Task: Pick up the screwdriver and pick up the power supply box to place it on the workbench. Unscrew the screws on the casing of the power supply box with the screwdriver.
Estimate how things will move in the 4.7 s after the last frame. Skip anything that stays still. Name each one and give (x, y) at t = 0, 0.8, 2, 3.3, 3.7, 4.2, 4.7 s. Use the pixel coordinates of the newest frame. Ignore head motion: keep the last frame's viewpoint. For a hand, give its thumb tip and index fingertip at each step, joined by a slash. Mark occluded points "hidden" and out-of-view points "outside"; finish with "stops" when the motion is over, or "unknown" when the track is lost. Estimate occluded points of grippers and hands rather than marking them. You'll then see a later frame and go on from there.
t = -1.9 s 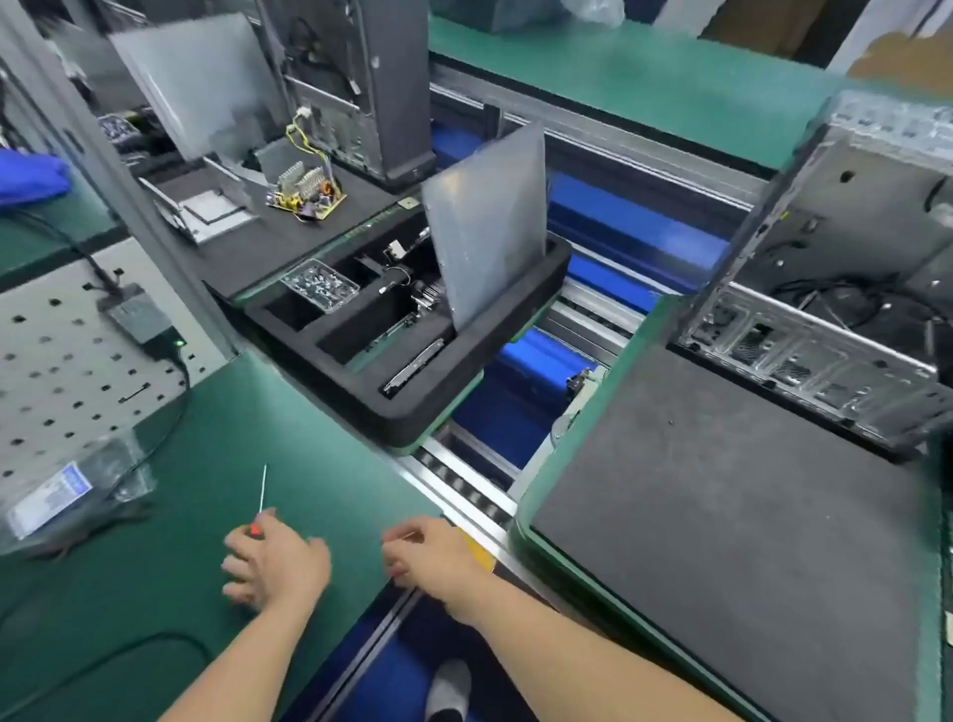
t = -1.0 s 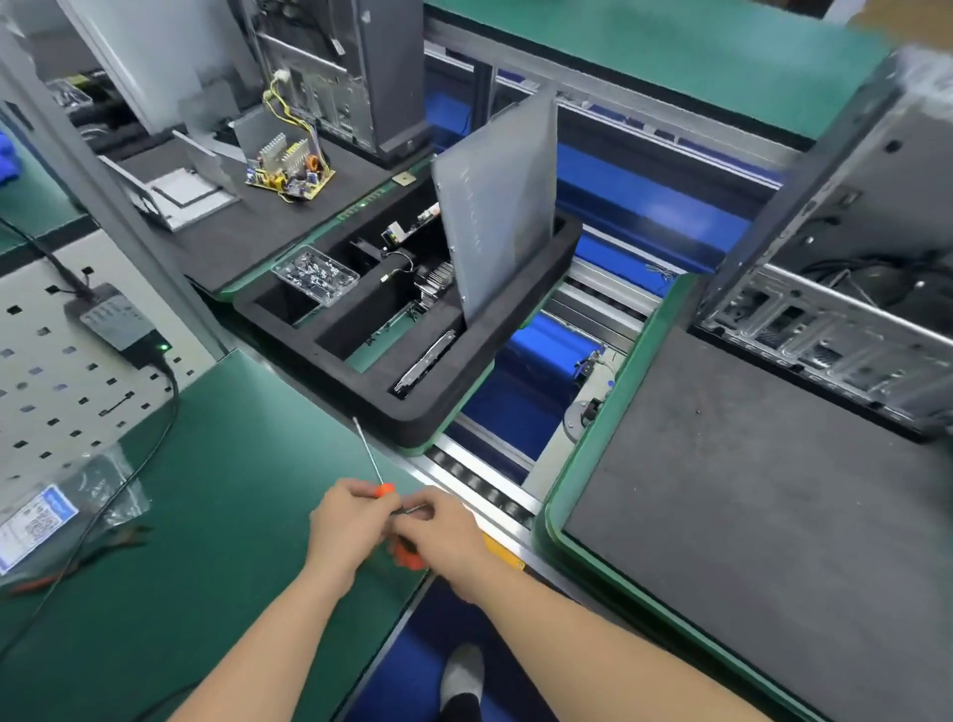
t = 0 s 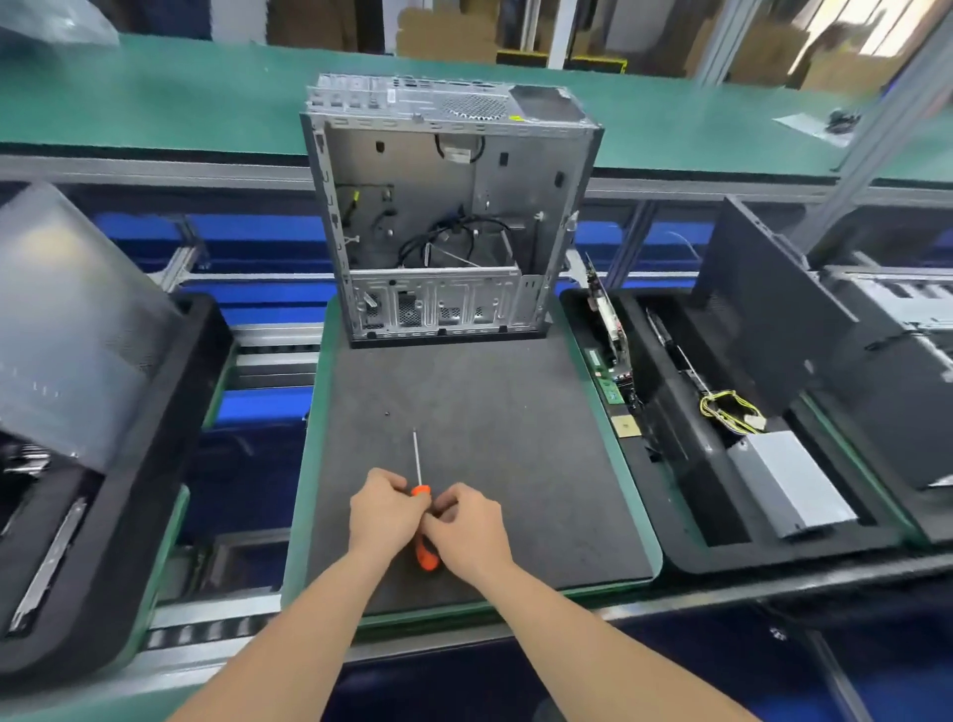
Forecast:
orange and black screwdriver: (421, 503) (420, 497) (420, 497) (420, 497) (419, 499) (419, 458) (488, 407)
gray power supply box: (789, 482) (789, 482) (831, 412) (515, 469) stops
left hand: (425, 491)/(408, 487) (635, 452)/(652, 447) (806, 424)/(755, 419) (473, 450)/(489, 448) (425, 487)/(400, 500) (419, 448)/(428, 462) (476, 395)/(489, 409)
right hand: (422, 514)/(435, 514) (691, 443)/(697, 435) (901, 398)/(909, 382) (547, 443)/(539, 450) (545, 435)/(558, 402) (519, 432)/(517, 416) (514, 434)/(498, 387)

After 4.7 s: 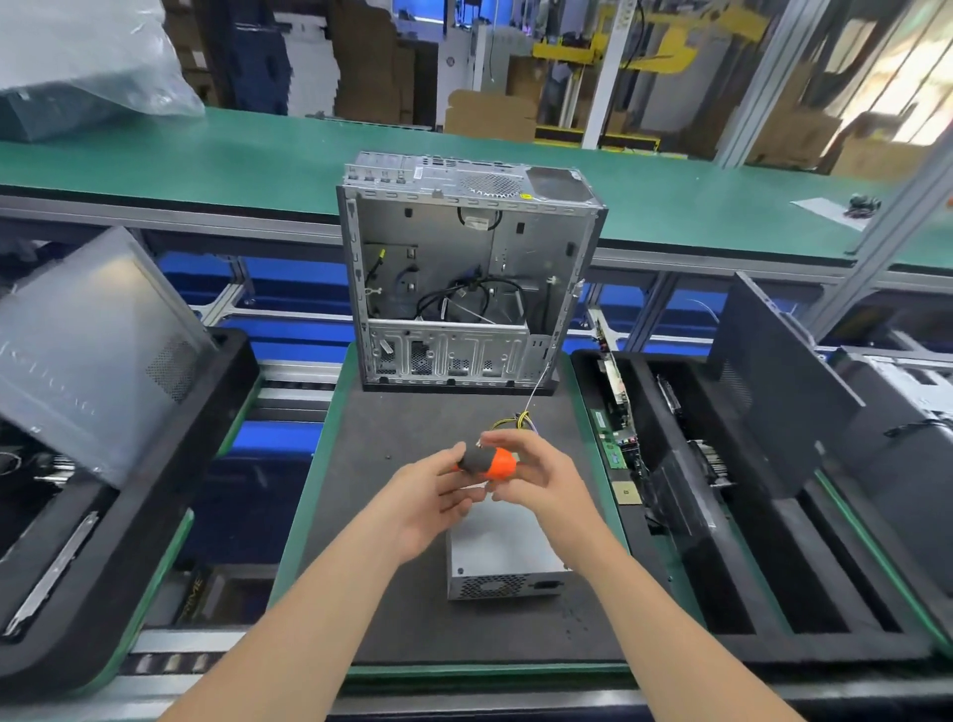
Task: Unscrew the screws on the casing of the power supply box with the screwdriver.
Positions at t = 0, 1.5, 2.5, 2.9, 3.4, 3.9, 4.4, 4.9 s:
orange and black screwdriver: (479, 460) (490, 398) (484, 396) (485, 398) (468, 395) (468, 410) stops
left hand: (467, 448)/(480, 463) (433, 468)/(459, 463) (427, 468)/(456, 467) (427, 469)/(457, 468) (473, 447)/(489, 446) (465, 448)/(478, 449) (469, 451)/(479, 451) (461, 459)/(475, 461)
right hand: (499, 490)/(487, 441) (488, 389)/(496, 352) (475, 390)/(480, 350) (475, 393)/(480, 354) (461, 401)/(457, 372) (450, 375)/(478, 363) (465, 400)/(473, 386) (462, 413)/(460, 405)

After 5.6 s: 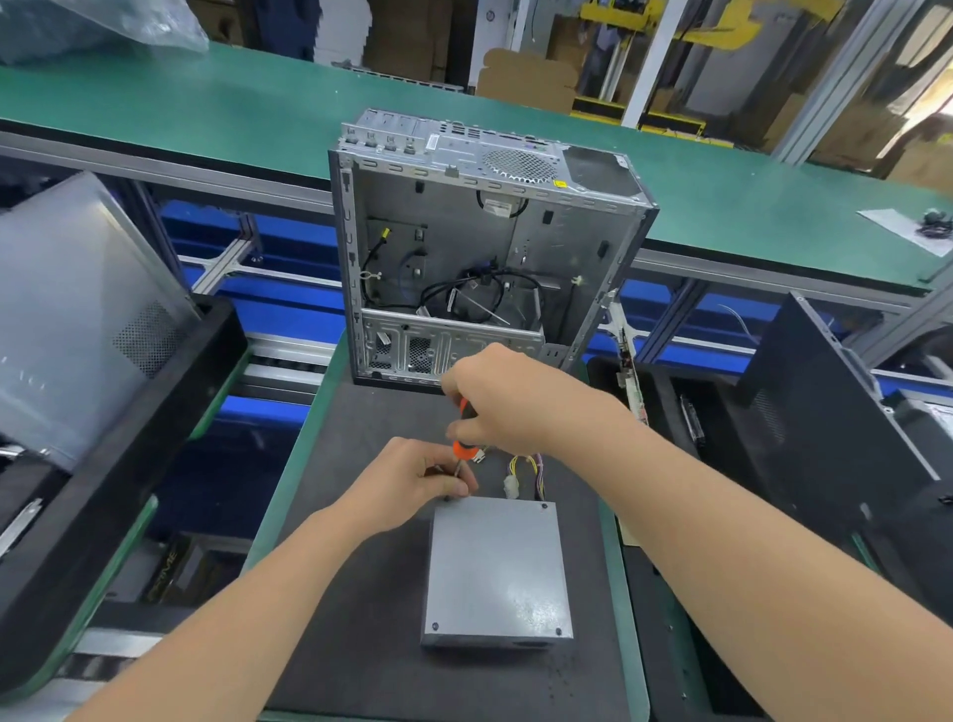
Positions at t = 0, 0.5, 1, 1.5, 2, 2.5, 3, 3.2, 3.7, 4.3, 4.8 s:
left hand: (458, 487)/(469, 489) (447, 489)/(463, 496) (454, 487)/(467, 488) (448, 480)/(468, 489) (448, 479)/(461, 494) (449, 479)/(469, 479) (457, 480)/(466, 482) (462, 478)/(475, 459) (453, 466)/(463, 465) (457, 467)/(471, 463) (456, 460)/(472, 467)
right hand: (453, 426)/(476, 411) (447, 445)/(441, 433) (437, 416)/(472, 405) (472, 424)/(458, 432) (424, 395)/(469, 394) (468, 429)/(451, 436) (420, 400)/(478, 395) (444, 419)/(466, 404) (459, 435)/(442, 430) (455, 431)/(458, 421) (435, 429)/(453, 408)

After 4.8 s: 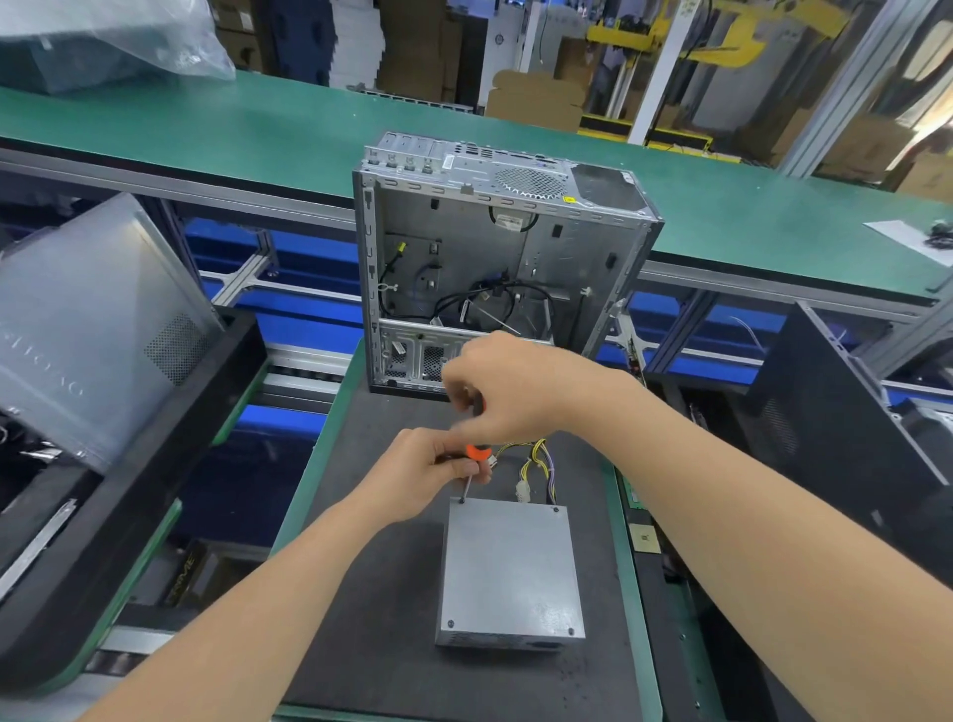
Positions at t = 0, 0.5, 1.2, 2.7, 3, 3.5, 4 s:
orange and black screwdriver: (476, 447) (476, 443) (478, 448) (474, 447) (475, 442) (484, 448) (517, 435)
left hand: (471, 463)/(486, 469) (468, 464)/(487, 464) (476, 471)/(487, 475) (472, 480)/(487, 484) (472, 482)/(486, 476) (466, 498)/(462, 497) (440, 471)/(447, 465)
right hand: (452, 430)/(470, 410) (477, 434)/(476, 420) (447, 409)/(494, 399) (480, 433)/(469, 439) (446, 407)/(492, 403) (480, 430)/(486, 418) (514, 411)/(523, 404)

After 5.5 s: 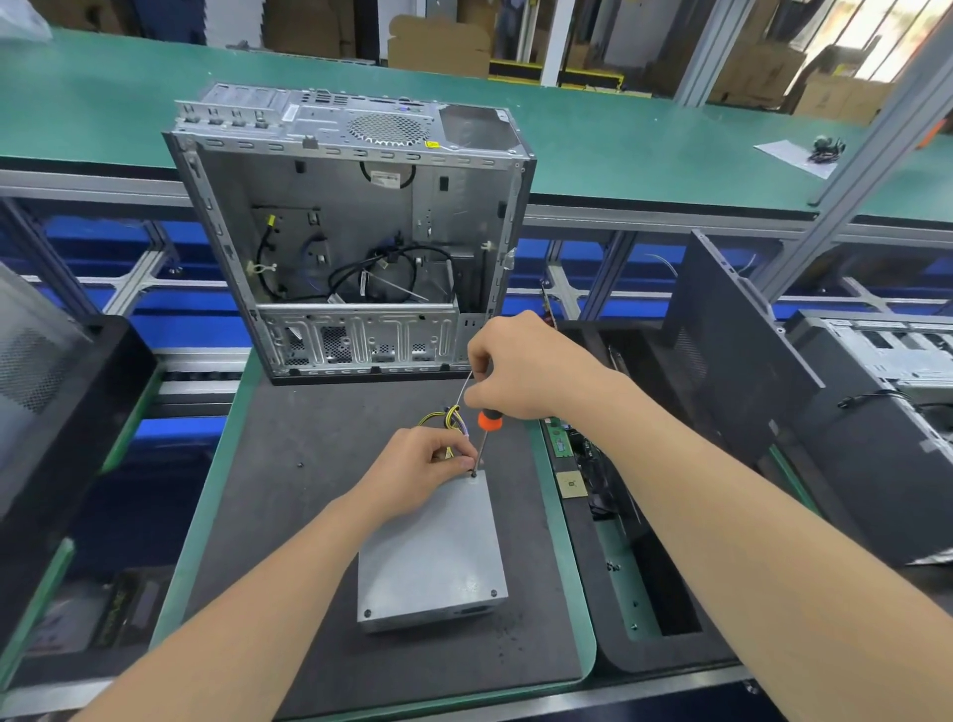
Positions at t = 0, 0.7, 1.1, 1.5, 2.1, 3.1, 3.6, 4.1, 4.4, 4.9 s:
left hand: (472, 457)/(476, 466) (472, 457)/(477, 465) (477, 458)/(482, 461) (493, 439)/(502, 445) (492, 441)/(493, 445) (494, 431)/(498, 441) stops
right hand: (474, 389)/(486, 385) (475, 390)/(483, 387) (478, 398)/(487, 389) (446, 385)/(495, 369) (477, 414)/(479, 398) (467, 403)/(482, 391) (498, 407)/(483, 413) (464, 391)/(500, 382) (486, 407)/(474, 407) (436, 374)/(505, 366)

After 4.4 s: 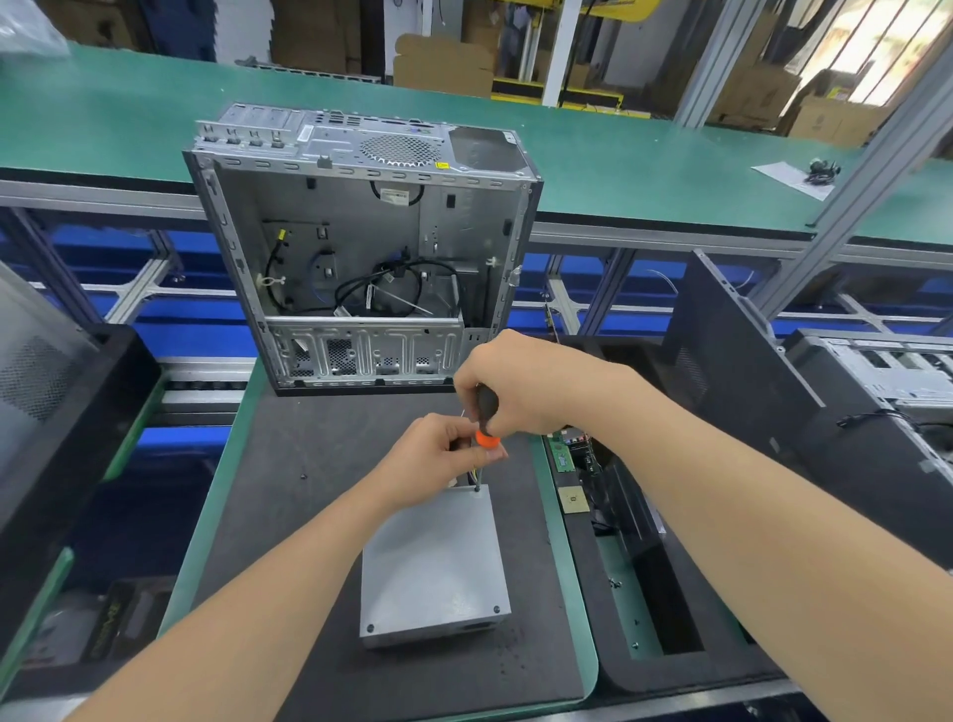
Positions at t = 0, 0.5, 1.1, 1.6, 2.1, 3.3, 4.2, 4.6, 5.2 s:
orange and black screwdriver: (487, 432) (491, 434) (488, 435) (491, 436) (489, 435) (490, 436) (503, 429) (512, 422) (503, 431)
left hand: (500, 445)/(503, 452) (503, 447)/(501, 459) (504, 448)/(504, 456) (505, 448)/(498, 459) (506, 448)/(510, 452) (501, 446)/(499, 455) (487, 483)/(478, 487) (480, 482)/(477, 486) (465, 479)/(479, 483)
right hand: (492, 423)/(480, 422) (444, 390)/(512, 382) (509, 414)/(490, 436) (456, 390)/(511, 391) (501, 418)/(484, 434) (447, 401)/(500, 390) (512, 422)/(498, 424) (522, 418)/(508, 413) (507, 426)/(495, 418)

